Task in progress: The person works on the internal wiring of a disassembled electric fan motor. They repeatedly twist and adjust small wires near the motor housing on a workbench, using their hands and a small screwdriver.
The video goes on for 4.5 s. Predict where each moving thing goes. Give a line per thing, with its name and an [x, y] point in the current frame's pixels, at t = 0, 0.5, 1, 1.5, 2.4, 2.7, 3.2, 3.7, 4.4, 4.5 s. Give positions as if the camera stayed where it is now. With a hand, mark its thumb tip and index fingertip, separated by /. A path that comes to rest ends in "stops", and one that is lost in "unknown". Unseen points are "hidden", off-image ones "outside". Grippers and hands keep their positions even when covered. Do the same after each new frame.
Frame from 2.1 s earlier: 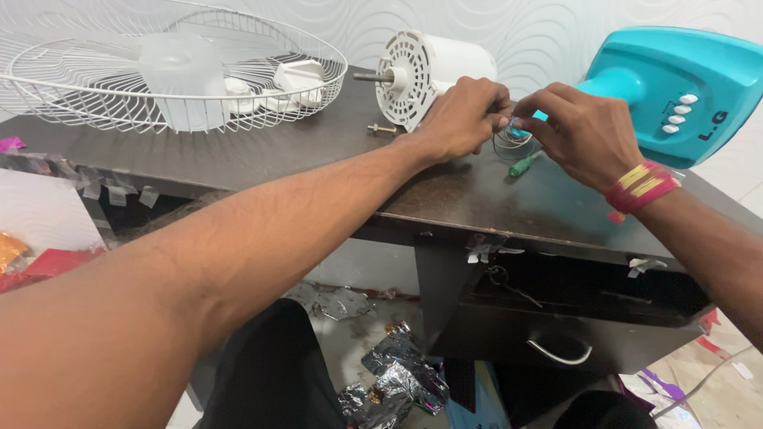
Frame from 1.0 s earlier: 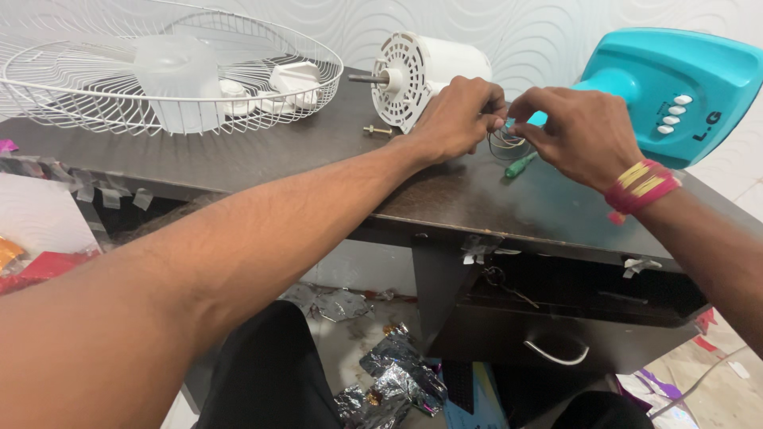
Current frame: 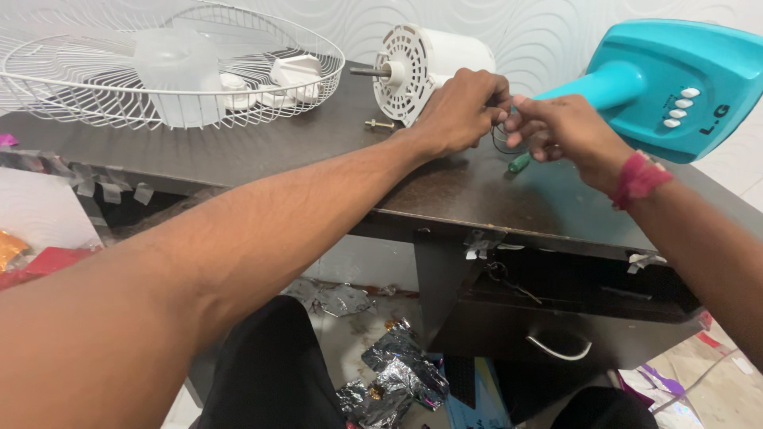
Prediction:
left hand: [504, 113]/[500, 116] [501, 119]/[496, 120] [504, 119]/[500, 118] [507, 115]/[503, 120] [514, 125]/[504, 109] [511, 123]/[505, 119] [513, 120]/[510, 116] [512, 115]/[502, 118] [505, 116]/[501, 121] [504, 116]/[501, 122]
right hand: [521, 103]/[513, 131] [514, 124]/[521, 118] [519, 117]/[512, 123] [525, 118]/[526, 109] [517, 111]/[529, 112] [517, 113]/[530, 114] [523, 107]/[528, 117] [516, 116]/[529, 114] [515, 115]/[514, 114] [515, 118]/[515, 118]

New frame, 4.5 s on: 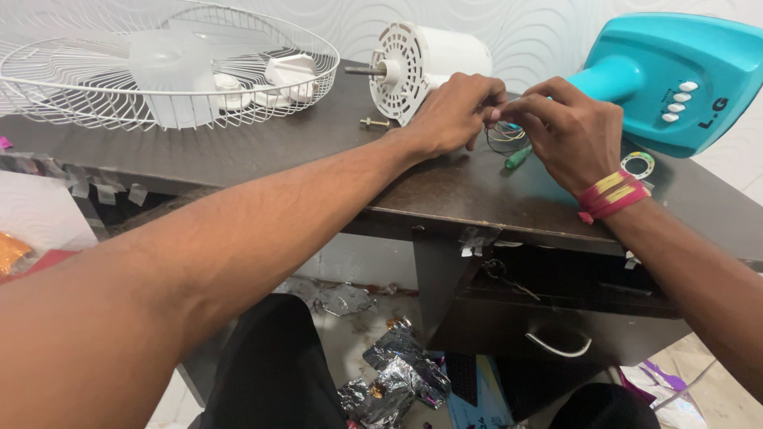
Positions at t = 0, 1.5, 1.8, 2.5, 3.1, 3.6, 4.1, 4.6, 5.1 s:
bundle of thin coloured wires: [501, 131] [490, 121] [491, 124] [490, 105] [490, 106] [489, 110] [489, 107] [487, 104] [485, 101]
left hand: [500, 112]/[497, 119] [461, 49]/[472, 38] [476, 109]/[474, 96] [476, 78]/[469, 74] [478, 78]/[471, 73] [478, 77]/[472, 72] [472, 72]/[477, 70] [474, 72]/[482, 54] [466, 66]/[478, 45]
right hand: [510, 114]/[510, 114] [535, 101]/[526, 114] [504, 144]/[503, 127] [518, 127]/[515, 110] [505, 137]/[506, 132] [510, 145]/[497, 137] [507, 117]/[506, 106] [497, 113]/[511, 97] [487, 130]/[509, 104]

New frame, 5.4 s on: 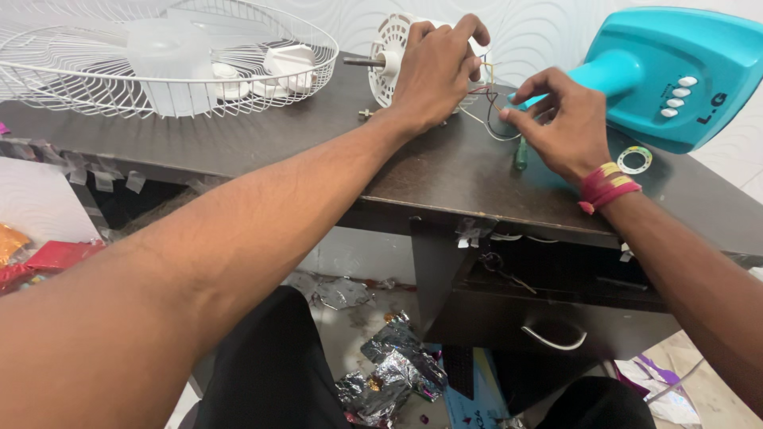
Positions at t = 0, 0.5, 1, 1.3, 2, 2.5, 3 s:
bundle of thin coloured wires: [490, 101] [492, 103] [497, 103] [497, 105] [496, 119] [493, 114] [488, 109]
left hand: [474, 56]/[483, 40] [473, 63]/[485, 43] [455, 84]/[475, 53] [459, 95]/[469, 82] [461, 107]/[468, 108] [461, 98]/[478, 99] [471, 89]/[486, 79]
right hand: [504, 114]/[522, 99] [529, 94]/[526, 89] [547, 86]/[544, 83] [553, 84]/[551, 80] [522, 90]/[511, 83] [511, 114]/[504, 98] [499, 118]/[500, 110]

